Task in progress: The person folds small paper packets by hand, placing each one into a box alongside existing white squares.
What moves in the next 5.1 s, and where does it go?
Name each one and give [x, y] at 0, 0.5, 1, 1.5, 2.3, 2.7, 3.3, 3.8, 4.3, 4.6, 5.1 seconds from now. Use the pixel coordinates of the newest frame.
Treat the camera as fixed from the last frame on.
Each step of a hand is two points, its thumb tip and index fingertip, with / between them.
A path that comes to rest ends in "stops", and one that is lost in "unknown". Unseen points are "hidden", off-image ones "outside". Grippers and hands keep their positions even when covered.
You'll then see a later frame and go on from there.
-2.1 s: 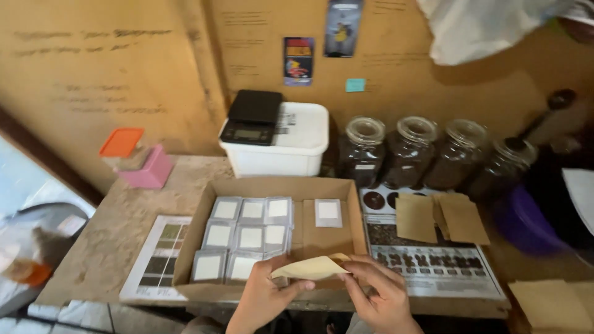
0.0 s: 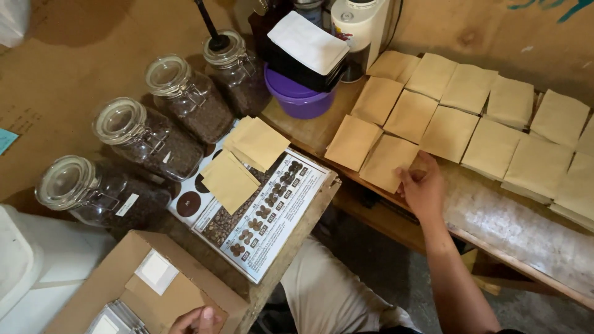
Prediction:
brown paper packet: [230, 182] [230, 182] [230, 182] [226, 180] [243, 180] [205, 308] outside outside outside outside outside
left hand: [211, 305]/[221, 318] [209, 309]/[211, 309] [206, 315]/[208, 312] [208, 310]/[214, 309] [208, 321]/[212, 315] outside/[187, 320] outside outside outside outside outside
right hand: [398, 169]/[417, 153] [402, 165]/[407, 158] [268, 206]/[259, 204] [256, 199]/[237, 199] [261, 182]/[259, 174] [231, 291]/[226, 283] outside/[206, 325] outside outside outside outside

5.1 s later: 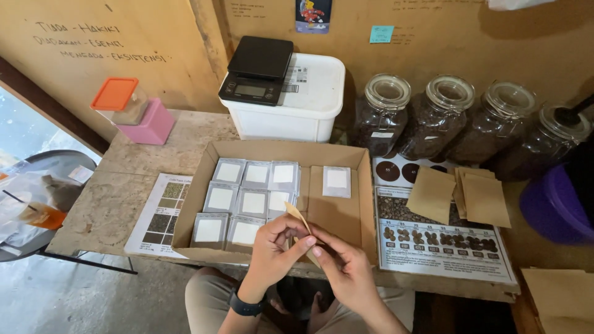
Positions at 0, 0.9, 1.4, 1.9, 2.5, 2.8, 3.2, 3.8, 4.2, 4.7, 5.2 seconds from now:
brown paper packet: [299, 221] [299, 241] [279, 251] [241, 256] [224, 262] [229, 262] [234, 262] [242, 252] [222, 250] [210, 254] [211, 254]
white square sachet: hidden hidden hidden [271, 234] [271, 234] [271, 234] [271, 234] [271, 234] [271, 234] [259, 234] [254, 231]
left hand: [313, 238]/[307, 237] [301, 248]/[298, 258] [288, 260]/[288, 264] [216, 255]/[223, 216] [205, 268]/[202, 226] [206, 267]/[207, 224] [211, 268]/[210, 222] [212, 255]/[220, 222] [192, 244]/[212, 224] [171, 251]/[192, 230] [170, 249]/[194, 227]
right hand: [313, 250]/[308, 225] [305, 265]/[310, 260] [295, 267]/[297, 259] [275, 286]/[269, 275] [250, 295]/[251, 290] [254, 295]/[256, 292] [261, 293]/[263, 293] [254, 281]/[258, 263] [249, 284]/[244, 274] [273, 252]/[269, 238] [276, 241]/[280, 243]

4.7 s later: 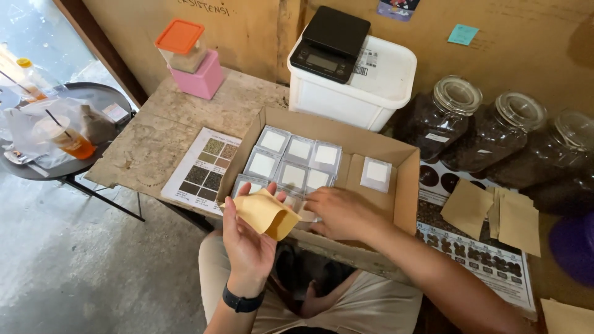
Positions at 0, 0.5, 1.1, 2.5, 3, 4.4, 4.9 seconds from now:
brown paper packet: [264, 213] [264, 214] [272, 204] [278, 202] [281, 205] [295, 208] [305, 211]
white square sachet: [299, 207] [295, 202] [345, 186] [327, 224] [330, 223] [317, 225] hidden
left hand: [229, 201]/[250, 186] [228, 200]/[250, 184] [238, 193]/[257, 180] [250, 202]/[253, 181] [256, 205]/[259, 183] [262, 199]/[279, 185] [272, 200]/[290, 186]
right hand: [312, 227]/[309, 213] [316, 216]/[320, 219] [360, 180]/[347, 169] [335, 225]/[333, 220] [340, 221]/[333, 217] [326, 237]/[327, 219] [319, 238]/[322, 228]

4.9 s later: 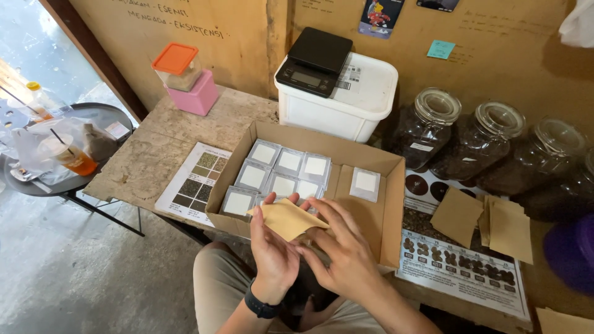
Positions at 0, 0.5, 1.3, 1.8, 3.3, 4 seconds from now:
brown paper packet: [288, 220] [308, 215] [326, 221] [320, 222] [330, 197] [334, 213]
left hand: [257, 210]/[275, 196] [274, 213]/[298, 202] [330, 234]/[328, 225] [320, 217]/[323, 216] [335, 219]/[333, 214] [332, 222]/[325, 232]
right hand: [300, 245]/[304, 236] [328, 229]/[319, 212] [332, 218]/[345, 194] [336, 218]/[331, 228] [336, 223]/[327, 226] [344, 214]/[335, 217]

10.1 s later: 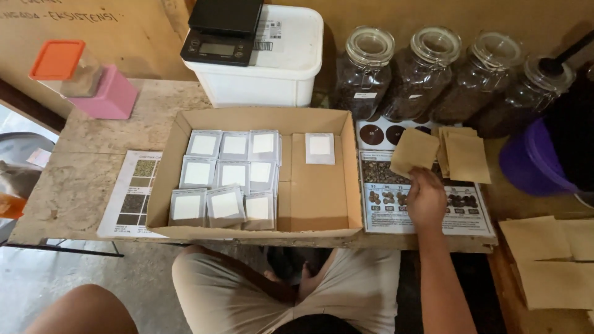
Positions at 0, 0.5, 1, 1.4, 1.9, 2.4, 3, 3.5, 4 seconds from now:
brown paper packet: [414, 154] [415, 152] [423, 163] [347, 180] [293, 189] [281, 191] [281, 191] [276, 191] [272, 191]
right hand: [413, 177]/[409, 171] [422, 178]/[421, 173] [447, 178]/[444, 178] [376, 183]/[375, 181] [317, 192]/[316, 187] [310, 203]/[304, 200] [309, 214]/[304, 194] stops

